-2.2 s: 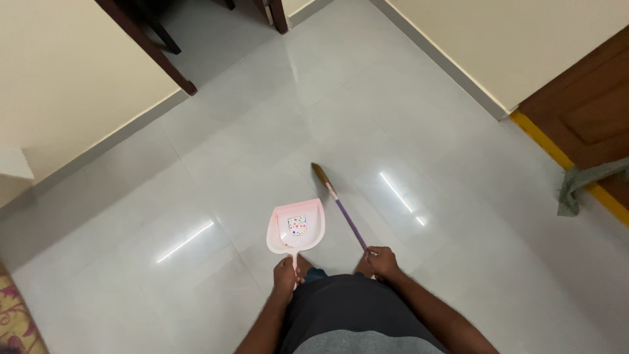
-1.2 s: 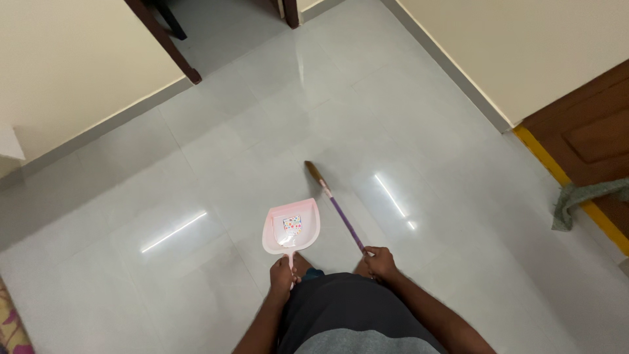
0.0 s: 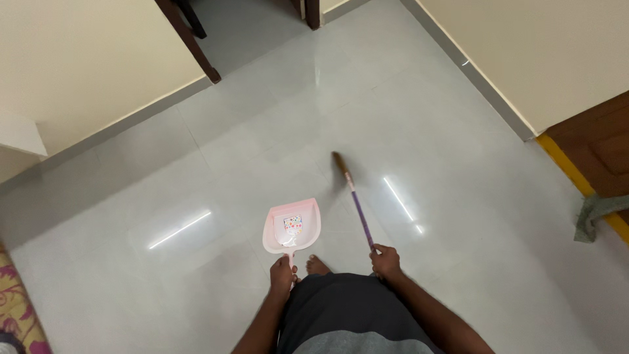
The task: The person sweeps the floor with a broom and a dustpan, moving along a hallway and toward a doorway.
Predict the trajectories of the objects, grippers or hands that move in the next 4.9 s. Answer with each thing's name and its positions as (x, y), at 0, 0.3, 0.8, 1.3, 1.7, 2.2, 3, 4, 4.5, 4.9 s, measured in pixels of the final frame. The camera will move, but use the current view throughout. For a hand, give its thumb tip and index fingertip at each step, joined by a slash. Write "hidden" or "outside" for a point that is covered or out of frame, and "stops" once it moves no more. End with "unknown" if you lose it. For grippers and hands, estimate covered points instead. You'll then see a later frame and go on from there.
pink dustpan: (292, 227) (293, 230) (305, 211) (307, 195) (314, 190) (319, 179) (301, 169) (274, 162) (266, 163) (284, 160)
broom with purple handle: (356, 200) (361, 186) (346, 186) (382, 168) (355, 166) (379, 164) (338, 159) (317, 144) (345, 139) (327, 131)
left hand: (286, 253)/(297, 256) (277, 256)/(294, 255) (279, 236)/(301, 238) (286, 217)/(306, 223) (297, 209)/(314, 216) (306, 198)/(320, 213) (291, 190)/(299, 200) (265, 182)/(274, 190) (256, 184)/(265, 192) (274, 180)/(283, 187)
right hand: (371, 253)/(373, 244) (372, 248)/(370, 241) (373, 236)/(374, 231) (388, 219)/(387, 212) (384, 217)/(381, 210) (393, 214)/(392, 209) (361, 207)/(359, 203) (336, 191)/(338, 188) (343, 185)/(343, 183) (347, 181)/(344, 178)

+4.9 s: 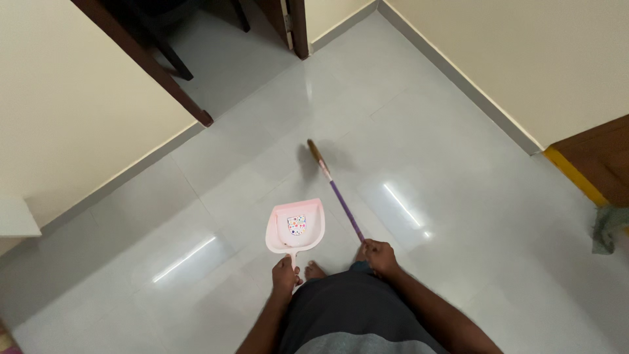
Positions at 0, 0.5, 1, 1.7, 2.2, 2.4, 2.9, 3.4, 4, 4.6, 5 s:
pink dustpan: (296, 228) (306, 229) (321, 220) (303, 216) (291, 202) (288, 200) (279, 204) (272, 209) (263, 212) (273, 183) (278, 183)
broom with purple handle: (337, 192) (374, 195) (365, 182) (375, 179) (330, 175) (327, 178) (354, 169) (308, 185) (339, 172) (313, 163) (343, 154)
left hand: (288, 253)/(298, 258) (301, 253)/(311, 260) (317, 245)/(327, 255) (299, 239)/(309, 247) (286, 223)/(297, 232) (282, 223)/(293, 231) (273, 226)/(283, 234) (265, 231)/(274, 238) (255, 235)/(264, 242) (266, 207)/(275, 213) (272, 205)/(282, 212)
right hand: (365, 246)/(362, 240) (388, 242)/(386, 237) (394, 238)/(394, 230) (385, 228)/(385, 220) (359, 225)/(359, 217) (355, 225)/(355, 219) (359, 219)/(362, 211) (335, 234)/(337, 226) (341, 221)/(341, 220) (344, 205)/(340, 202) (355, 197)/(354, 196)

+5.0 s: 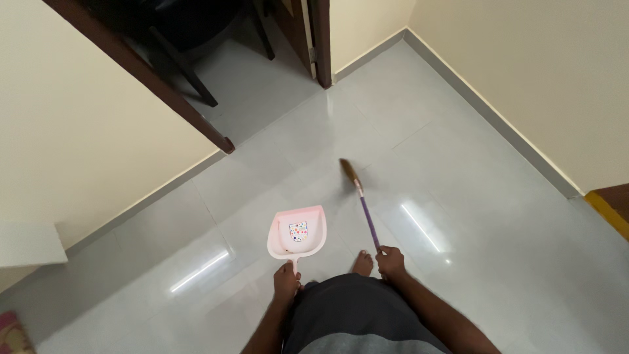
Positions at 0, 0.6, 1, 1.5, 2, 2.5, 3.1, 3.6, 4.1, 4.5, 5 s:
pink dustpan: (297, 234) (302, 226) (305, 233) (292, 220) (286, 209) (270, 210) (258, 198) (250, 198) (264, 193) (268, 187) (274, 189)
broom with purple handle: (365, 205) (356, 198) (356, 205) (363, 185) (318, 195) (343, 179) (303, 182) (320, 178) (306, 160) (330, 164) (318, 154)
left hand: (290, 258)/(300, 265) (297, 254)/(308, 259) (299, 255)/(309, 264) (286, 243)/(296, 250) (279, 230)/(288, 239) (263, 232)/(273, 240) (251, 219)/(261, 226) (242, 220)/(252, 226) (254, 215)/(263, 221) (260, 209)/(270, 216) (268, 209)/(279, 218)
right hand: (376, 253)/(375, 249) (382, 253)/(381, 247) (379, 251)/(379, 246) (373, 238)/(372, 231) (348, 239)/(348, 234) (347, 228)/(348, 225) (321, 225)/(323, 222) (328, 224)/(332, 224) (329, 210)/(330, 211) (344, 206)/(347, 205) (335, 204)/(341, 200)

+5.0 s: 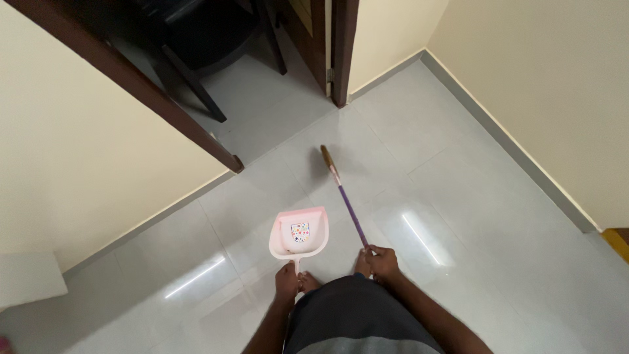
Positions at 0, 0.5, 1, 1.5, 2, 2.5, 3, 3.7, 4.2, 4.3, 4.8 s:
pink dustpan: (299, 235) (293, 238) (304, 240) (309, 234) (302, 233) (289, 216) (278, 207) (261, 204) (277, 191) (275, 185) (287, 174)
broom with purple handle: (345, 198) (358, 205) (354, 192) (364, 205) (350, 191) (349, 190) (327, 173) (330, 171) (314, 169) (319, 162) (351, 141)
left hand: (292, 257)/(303, 267) (289, 263)/(298, 268) (298, 262)/(308, 272) (306, 258)/(318, 265) (300, 256)/(311, 262) (285, 238)/(296, 247) (273, 228)/(284, 236) (253, 225)/(264, 229) (270, 211)/(280, 217) (269, 204)/(279, 211) (281, 192)/(292, 198)
right hand: (364, 254)/(368, 247) (370, 252)/(376, 247) (376, 251)/(378, 240) (389, 253)/(386, 245) (374, 246)/(376, 234) (368, 236)/(369, 228) (349, 228)/(351, 217) (341, 226)/(341, 218) (336, 214)/(336, 210) (341, 203)/(340, 204) (359, 190)/(360, 185)

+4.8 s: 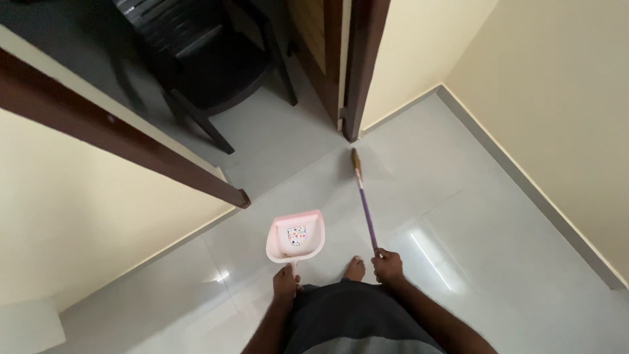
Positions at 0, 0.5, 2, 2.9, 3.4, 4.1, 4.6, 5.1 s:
pink dustpan: (296, 238) (294, 227) (242, 208) (230, 196) (249, 190) (237, 191) (249, 184) (270, 178)
broom with purple handle: (366, 202) (333, 214) (302, 173) (292, 169) (327, 166) (295, 157) (320, 150) (352, 169)
left hand: (290, 260)/(300, 265) (287, 247)/(297, 258) (235, 228)/(245, 235) (222, 216)/(232, 222) (239, 209)/(249, 215) (229, 211)/(239, 218) (240, 203)/(248, 211) (258, 194)/(265, 202)
right hand: (373, 259)/(374, 250) (360, 263)/(355, 261) (312, 229)/(317, 219) (297, 212)/(300, 209) (320, 209)/(325, 207) (303, 201)/(306, 197) (316, 191)/(319, 190) (340, 209)/(341, 208)

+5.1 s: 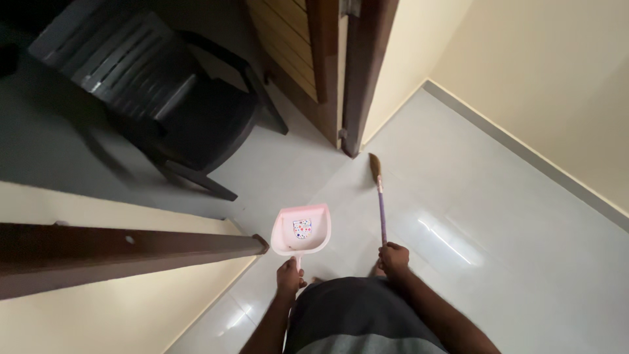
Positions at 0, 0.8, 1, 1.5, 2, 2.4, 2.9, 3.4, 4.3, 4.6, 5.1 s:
pink dustpan: (301, 232) (321, 244) (321, 243) (337, 239) (357, 237) (373, 228) (371, 223) (347, 205) (329, 186) (337, 185) (351, 193)
broom with purple handle: (381, 201) (379, 216) (396, 222) (400, 209) (424, 221) (429, 213) (427, 218) (391, 191) (395, 172) (387, 187) (416, 189)
left hand: (294, 254)/(302, 259) (311, 263)/(319, 274) (313, 265)/(322, 273) (327, 261)/(333, 269) (346, 257)/(353, 266) (362, 250)/(368, 259) (358, 241)/(365, 248) (334, 223)/(342, 230) (317, 201)/(322, 211) (323, 199)/(327, 210) (336, 207)/(339, 219)
right hand: (382, 247)/(381, 244) (394, 270)/(394, 267) (403, 272)/(399, 271) (411, 268)/(411, 263) (431, 275)/(430, 269) (439, 280)/(439, 269) (432, 275)/(431, 267) (405, 253)/(406, 245) (389, 229)/(392, 222) (392, 237)/(393, 236) (405, 249)/(410, 241)

